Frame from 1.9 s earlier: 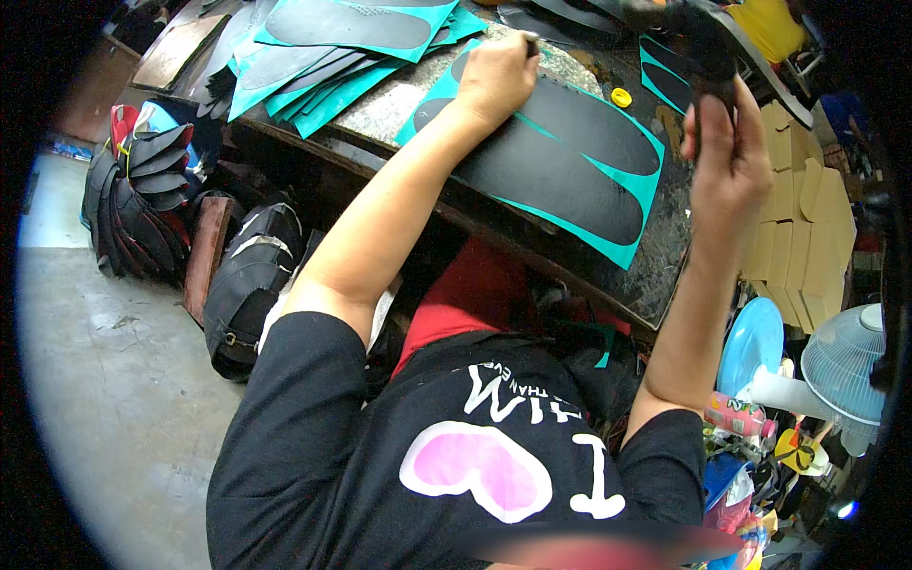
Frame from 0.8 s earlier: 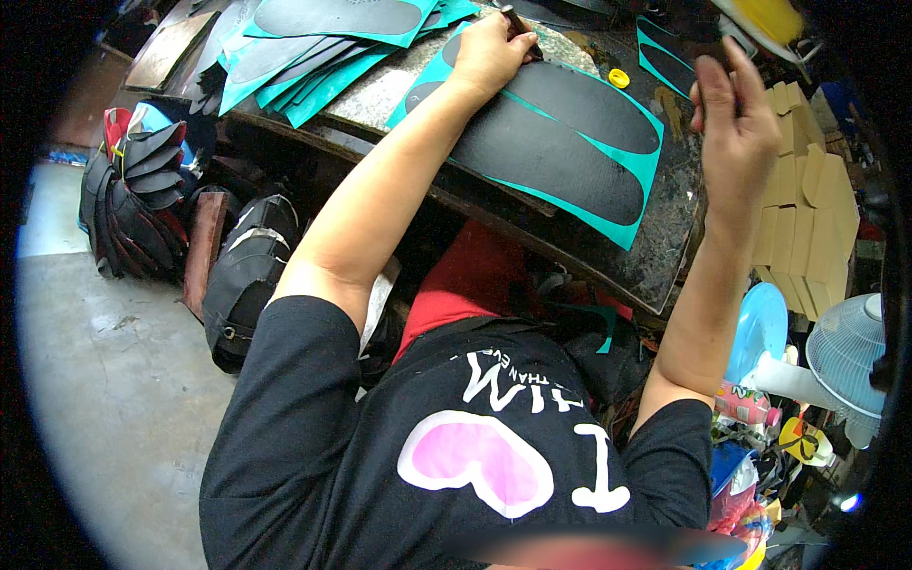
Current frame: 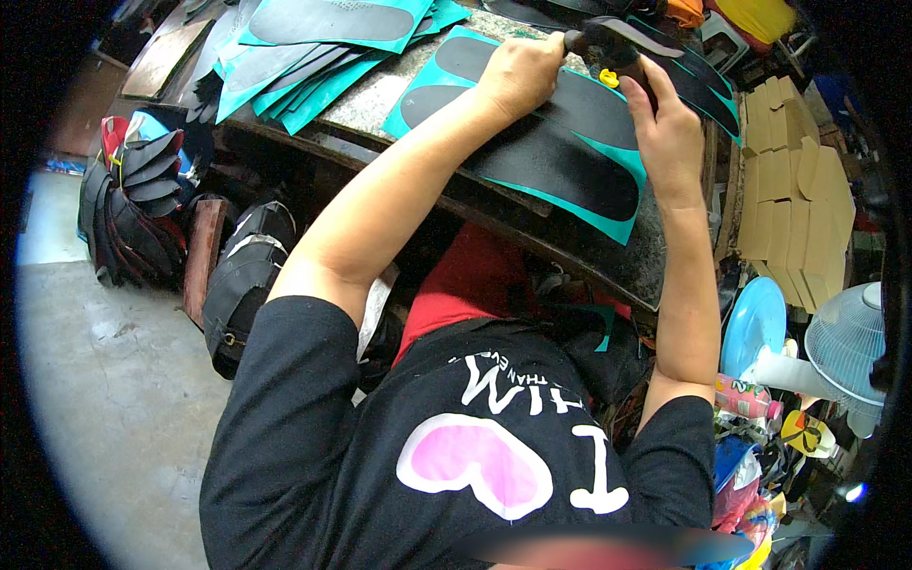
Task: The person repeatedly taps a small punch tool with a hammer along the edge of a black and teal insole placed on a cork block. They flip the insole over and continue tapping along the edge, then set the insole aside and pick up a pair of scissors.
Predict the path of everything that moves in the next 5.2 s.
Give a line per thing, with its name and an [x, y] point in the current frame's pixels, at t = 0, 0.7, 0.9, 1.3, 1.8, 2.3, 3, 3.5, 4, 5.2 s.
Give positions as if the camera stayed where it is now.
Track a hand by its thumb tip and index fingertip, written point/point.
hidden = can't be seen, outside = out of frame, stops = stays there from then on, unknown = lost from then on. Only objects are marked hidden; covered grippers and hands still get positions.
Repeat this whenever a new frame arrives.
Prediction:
claw hammer: [621, 57] [653, 82] [659, 91] [658, 50] [632, 50] [628, 61] [668, 38] [645, 77] [670, 29] [714, 26]
metal hole punch: [561, 46] [508, 15] outside [491, 29] [494, 30] [510, 33] [524, 36] [499, 11] [500, 31] [530, 35]
left hand: [552, 53]/[547, 42] [529, 18]/[522, 18] outside [507, 34]/[498, 35] [511, 30]/[507, 31] [521, 34]/[517, 33] [537, 38]/[535, 39] [507, 8]/[505, 8] [517, 37]/[507, 33] [542, 42]/[534, 37]
right hand: [638, 71]/[651, 50] [659, 103]/[669, 92] [666, 114]/[676, 105] [662, 80]/[671, 57] [639, 72]/[647, 59] [630, 75]/[644, 61] [677, 72]/[685, 56] [651, 99]/[660, 89] [675, 70]/[680, 49] [694, 68]/[705, 42]

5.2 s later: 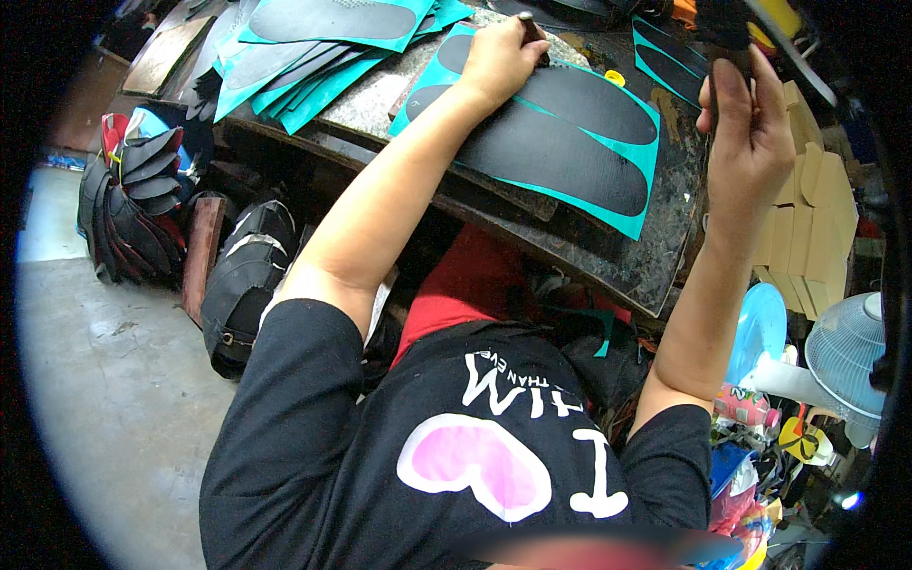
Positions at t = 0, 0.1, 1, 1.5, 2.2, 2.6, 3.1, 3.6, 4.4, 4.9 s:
claw hammer: [724, 31] [700, 36] [644, 34] [716, 35] [724, 34] [674, 105] [668, 169] [681, 131] [632, 92] [620, 66]
metal hole punch: [534, 36] [554, 38] [547, 35] [535, 35] [523, 30] [498, 17] [433, 60] [420, 30] [474, 41] [478, 40]
teal sheet with two black insoles: [533, 121] [533, 121] [533, 121] [533, 121] [533, 121] [533, 121] [531, 117] [532, 95] [506, 75] [506, 75]
reddish-brown cutting board: hidden hidden hidden hidden hidden hidden hidden [512, 162] [527, 141] [527, 141]
left hand: [547, 42]/[538, 37] [557, 50]/[547, 40] [540, 45]/[533, 39] [541, 42]/[527, 30] [528, 32]/[511, 30] [500, 8]/[492, 12] [441, 50]/[442, 51] [431, 33]/[427, 33] [489, 44]/[485, 43] [497, 38]/[489, 34]
right hand: [702, 74]/[714, 47] [672, 71]/[687, 45] [648, 67]/[660, 43] [686, 66]/[700, 39] [707, 75]/[713, 46] [665, 129]/[667, 126] [636, 198]/[650, 185] [646, 168]/[663, 148] [641, 118]/[645, 94] [620, 91]/[634, 70]

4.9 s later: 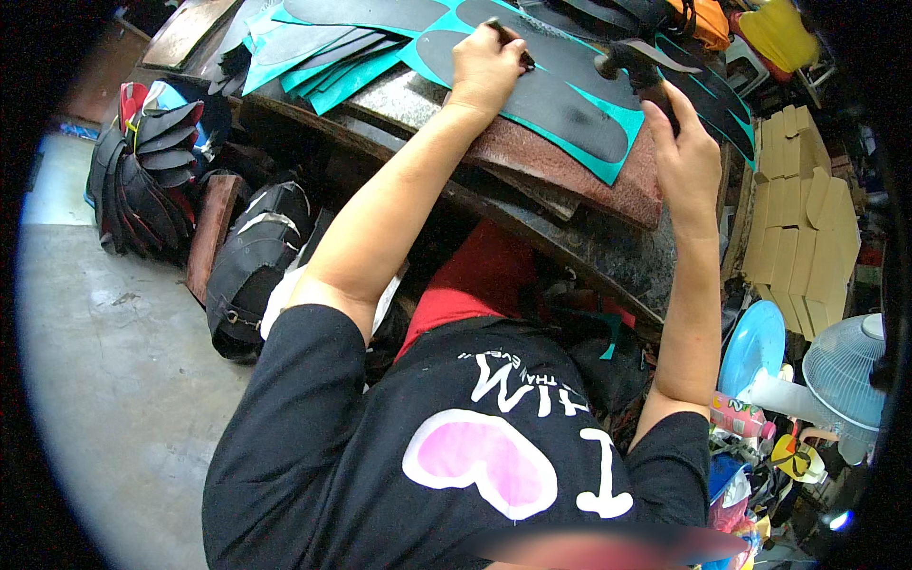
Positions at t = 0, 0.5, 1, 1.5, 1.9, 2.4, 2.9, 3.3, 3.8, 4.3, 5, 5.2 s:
claw hammer: [646, 78] [628, 78] [688, 78] [714, 91] [736, 89] [655, 149] [657, 147] [655, 147] [655, 146] [654, 146] [659, 145] [668, 136]
metal hole punch: [510, 41] [561, 57] [563, 61] [563, 61] [556, 63] [560, 58] [515, 37] [529, 48] [535, 46] [523, 46] [558, 67] [559, 67]
left hand: [529, 42]/[521, 37] [556, 63]/[547, 55] [566, 71]/[558, 64] [572, 75]/[564, 63] [571, 72]/[563, 67] [562, 53]/[567, 58] [528, 41]/[527, 40] [543, 50]/[540, 48] [544, 47]/[539, 44] [536, 49]/[530, 46] [568, 66]/[565, 65] [570, 72]/[567, 71]
right hand: [645, 102]/[658, 84] [632, 99]/[651, 72] [673, 107]/[693, 77] [681, 120]/[703, 93] [715, 129]/[734, 103] [659, 167]/[673, 150] [657, 171]/[673, 152] [658, 170]/[673, 155] [657, 169]/[671, 152] [657, 168]/[672, 151] [662, 161]/[670, 149] [669, 154]/[680, 142]

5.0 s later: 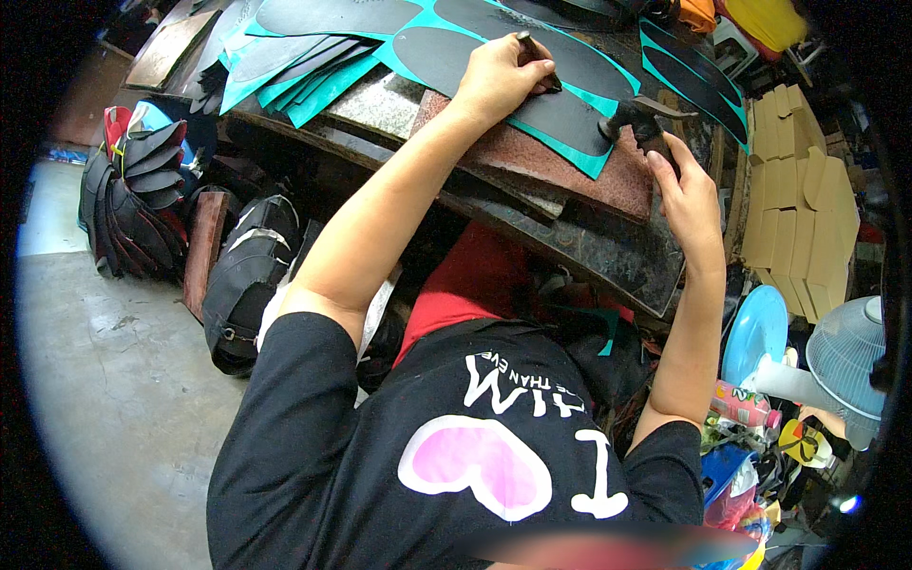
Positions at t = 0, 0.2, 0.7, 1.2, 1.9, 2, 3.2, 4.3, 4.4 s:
claw hammer: [648, 134] [657, 124] [668, 116] [637, 101] [715, 49] [721, 50] [747, 87] [649, 90] [649, 81]
metal hole punch: [539, 60] [539, 60] [550, 60] [488, 39] [509, 40] [513, 40] [553, 55] [488, 38] [487, 37]
left hand: [549, 58]/[546, 57] [551, 64]/[548, 63] [562, 65]/[558, 59] [500, 40]/[498, 41] [522, 44]/[514, 38] [530, 48]/[521, 39] [557, 66]/[551, 57] [503, 37]/[499, 36] [503, 39]/[498, 38]
right hand: [652, 151]/[660, 137] [659, 143]/[670, 129] [670, 139]/[687, 119] [639, 125]/[655, 104] [691, 88]/[706, 59] [696, 84]/[713, 49] [714, 118]/[730, 85] [655, 115]/[668, 98] [653, 110]/[667, 91]

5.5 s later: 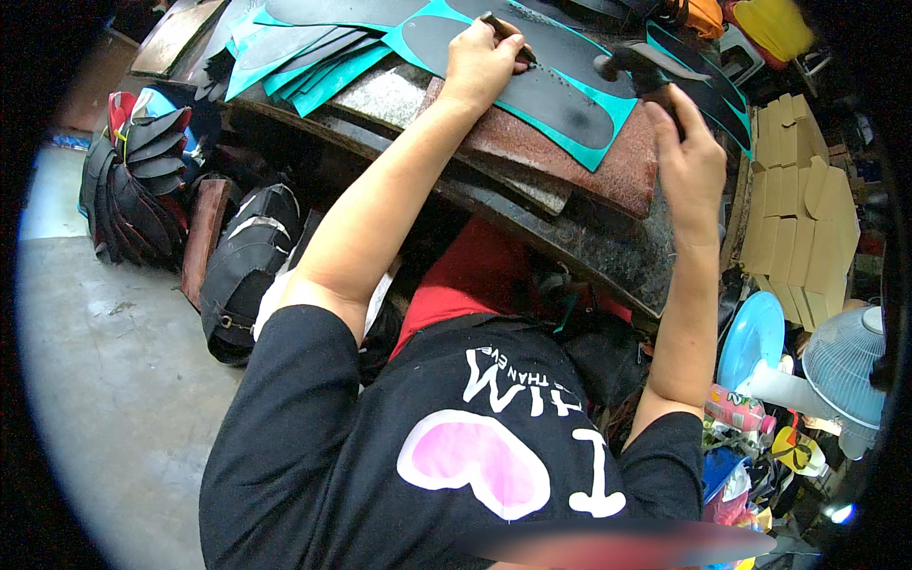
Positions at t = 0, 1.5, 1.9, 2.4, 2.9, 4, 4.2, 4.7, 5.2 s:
claw hammer: [650, 81] [678, 61] [632, 69] [632, 74] [626, 77] [667, 63] [752, 64] [652, 80] [623, 87]
metal hole punch: [509, 37] [502, 35] [504, 36] [531, 39] [564, 59] [515, 43] [530, 41] [509, 39] [523, 38]
left hand: [526, 35]/[523, 37] [518, 40]/[510, 38] [523, 36]/[517, 33] [542, 47]/[536, 41] [562, 73]/[553, 63] [526, 38]/[520, 39] [545, 52]/[534, 42] [521, 40]/[513, 38] [535, 48]/[525, 38]
right hand: [649, 107]/[667, 88] [678, 100]/[690, 75] [631, 91]/[649, 68] [627, 95]/[646, 73] [629, 99]/[650, 73] [667, 89]/[681, 70] [722, 92]/[734, 61] [650, 101]/[667, 87] [624, 105]/[642, 82]

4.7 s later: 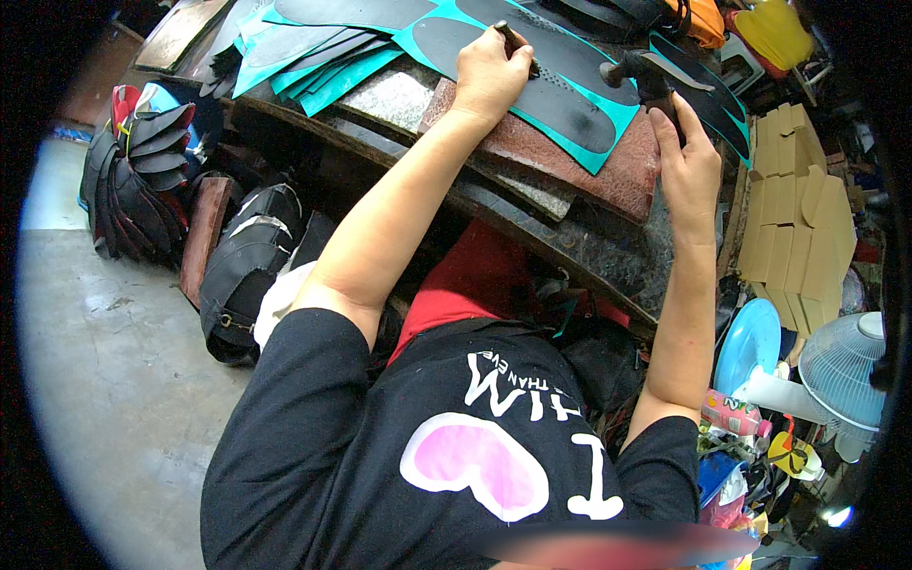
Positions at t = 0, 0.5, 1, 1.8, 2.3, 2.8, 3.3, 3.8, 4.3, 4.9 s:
claw hammer: [654, 90] [626, 96] [684, 198] [678, 204] stops
metal hole punch: [516, 46] [531, 46] [426, 53] [363, 4] [504, 46] [502, 63] [465, 41] [444, 79] [437, 87] [491, 33]
teal sheet with two black insoles: [529, 67] [525, 65] [532, 69] outside [363, 4] stops
teal sheet with two black insoles: [705, 91] [705, 91] [705, 91] [705, 91] [698, 93] [694, 93] [765, 79] [559, 133] [536, 154] [547, 158]
left hand: [528, 47]/[520, 46] [541, 55]/[532, 46] [434, 41]/[425, 41] outside [513, 40]/[510, 35] [513, 59]/[510, 57] [465, 28]/[469, 28] [449, 62]/[449, 63] [450, 76]/[448, 71] [510, 35]/[494, 27]
right hand: [653, 110]/[669, 97] [628, 114]/[645, 92] [674, 197]/[692, 172] [608, 189]/[620, 160] [677, 110]/[700, 97] [686, 127]/[697, 108] [777, 137]/[778, 102] [640, 136]/[651, 111] [627, 196]/[639, 167] [665, 202]/[671, 182]

